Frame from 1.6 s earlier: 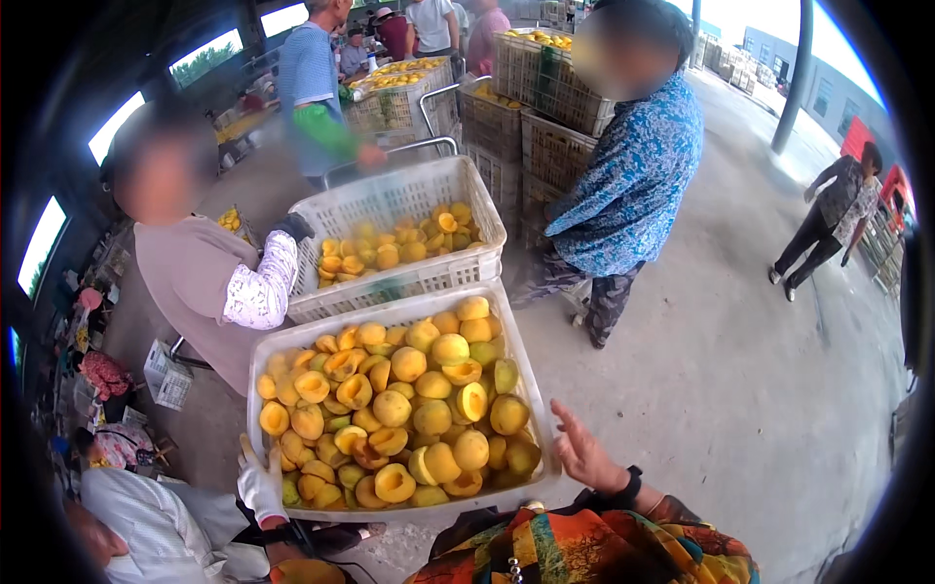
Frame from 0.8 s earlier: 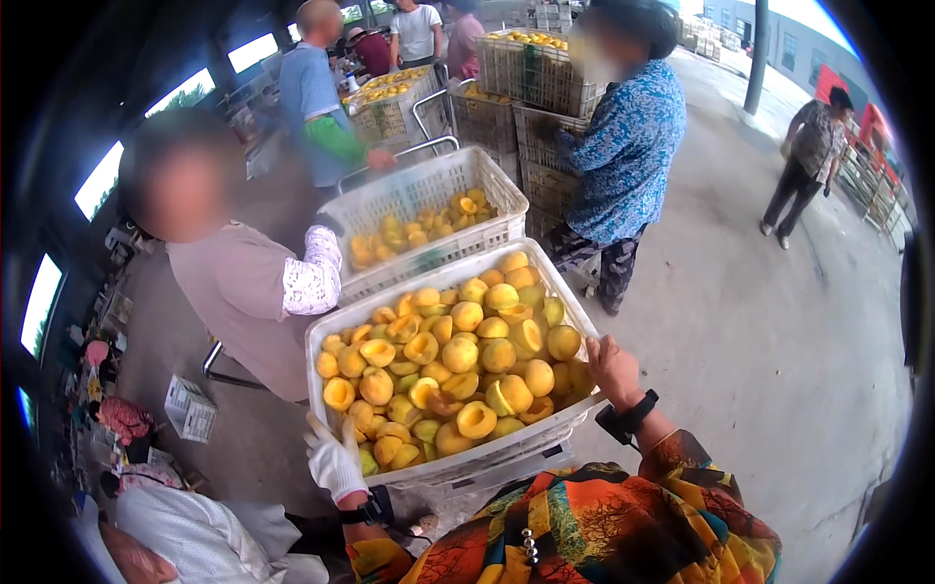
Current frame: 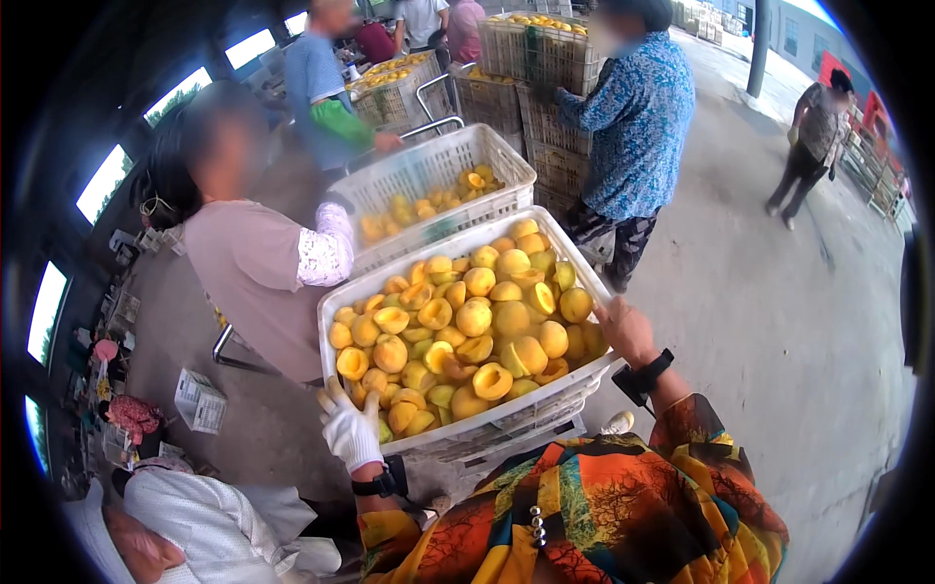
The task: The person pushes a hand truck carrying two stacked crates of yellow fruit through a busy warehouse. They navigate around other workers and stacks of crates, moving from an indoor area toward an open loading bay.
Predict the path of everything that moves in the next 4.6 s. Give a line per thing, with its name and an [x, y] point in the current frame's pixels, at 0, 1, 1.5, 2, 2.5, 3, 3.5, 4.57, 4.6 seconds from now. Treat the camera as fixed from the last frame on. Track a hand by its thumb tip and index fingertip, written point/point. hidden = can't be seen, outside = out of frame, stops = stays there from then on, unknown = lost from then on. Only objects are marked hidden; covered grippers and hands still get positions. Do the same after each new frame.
white crate full of peach halves: [463, 333] [446, 340] [470, 322] [486, 319] [502, 317] [509, 319] [515, 314] [472, 404] [472, 401]
metal hand truck: [460, 307] [438, 302] [462, 288] [481, 279] [499, 276] [507, 280] [513, 274] [453, 394] [454, 390]
left hand: [370, 399]/[329, 383] [358, 404]/[319, 389] [364, 398]/[330, 383] [381, 392]/[337, 381] [379, 388]/[336, 387] [383, 391]/[341, 391] [389, 388]/[346, 387] [363, 449]/[322, 450] [364, 448]/[322, 449]
right hand: [594, 310]/[614, 313] [588, 316]/[610, 315] [603, 309]/[623, 306] [614, 309]/[631, 303] [620, 313]/[630, 276] [630, 312]/[639, 275] [633, 309]/[643, 272] [612, 367]/[620, 330] [612, 365]/[620, 328]

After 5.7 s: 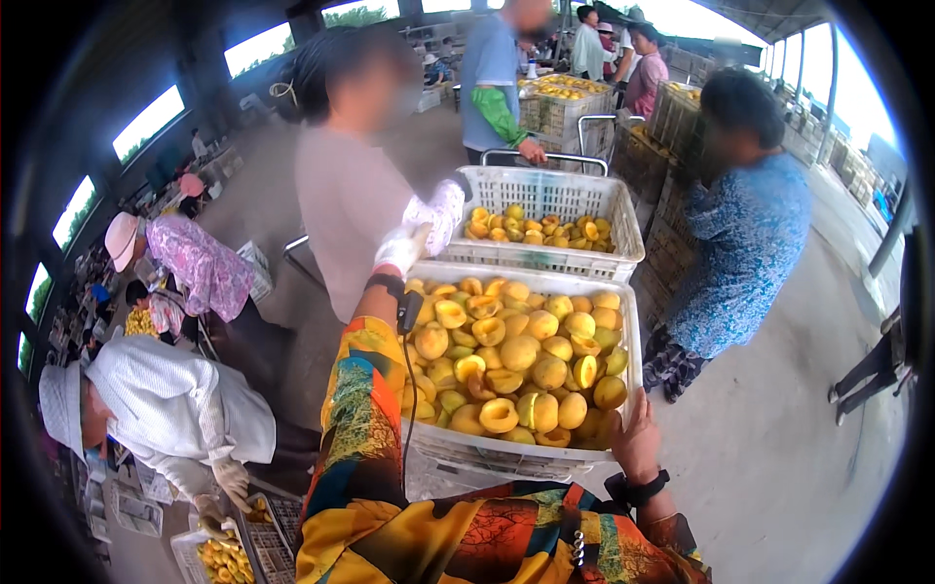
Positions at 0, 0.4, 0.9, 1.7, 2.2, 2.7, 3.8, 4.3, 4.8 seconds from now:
white crate full of peach halves: [511, 362] [503, 353] [511, 358] [517, 367] [531, 371] [554, 368] [532, 363] [517, 363] [521, 361]
metal hand truck: [519, 328] [516, 317] [521, 323] [533, 334] [549, 341] [572, 335] [545, 331] [530, 331] [537, 329]
left hand: [434, 224]/[426, 237] [494, 302]/[480, 312] [527, 317]/[511, 269] [503, 417]/[486, 383] [511, 408]/[484, 382] [527, 406]/[503, 388] [394, 371]/[363, 358] [371, 364]/[358, 371] [371, 363]/[361, 375]
right hand: [618, 414]/[644, 389] [619, 411]/[647, 384] [622, 416]/[650, 391] [625, 419]/[654, 392] [631, 422]/[661, 396] [638, 419]/[668, 388] [631, 419]/[660, 390] [624, 420]/[652, 392] [624, 419]/[651, 392]

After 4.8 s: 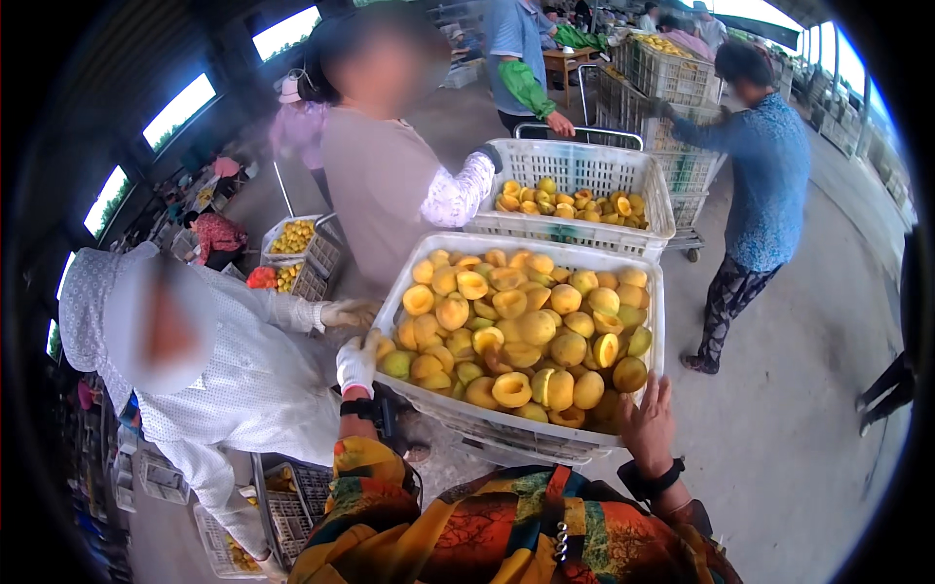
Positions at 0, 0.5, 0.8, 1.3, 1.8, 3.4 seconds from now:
white crate full of peach halves: [520, 333] [533, 334] [525, 340] [509, 332] [490, 346] [427, 328]
white crate partly filled with peach halves: [573, 199] [573, 199] [571, 199] [566, 198] [561, 200] [525, 205]
metal hand truck: [538, 301] [550, 303] [543, 308] [522, 306] [503, 328] [424, 311]
left hand: [375, 332]/[368, 344] [384, 327]/[382, 334] [377, 338]/[375, 343] [362, 333]/[365, 332] [352, 340]/[356, 336] [337, 331]/[340, 332]
right hand: [625, 401]/[656, 374] [629, 394]/[658, 369] [627, 399]/[655, 374] [622, 395]/[645, 378] [611, 403]/[641, 390] [569, 390]/[593, 376]

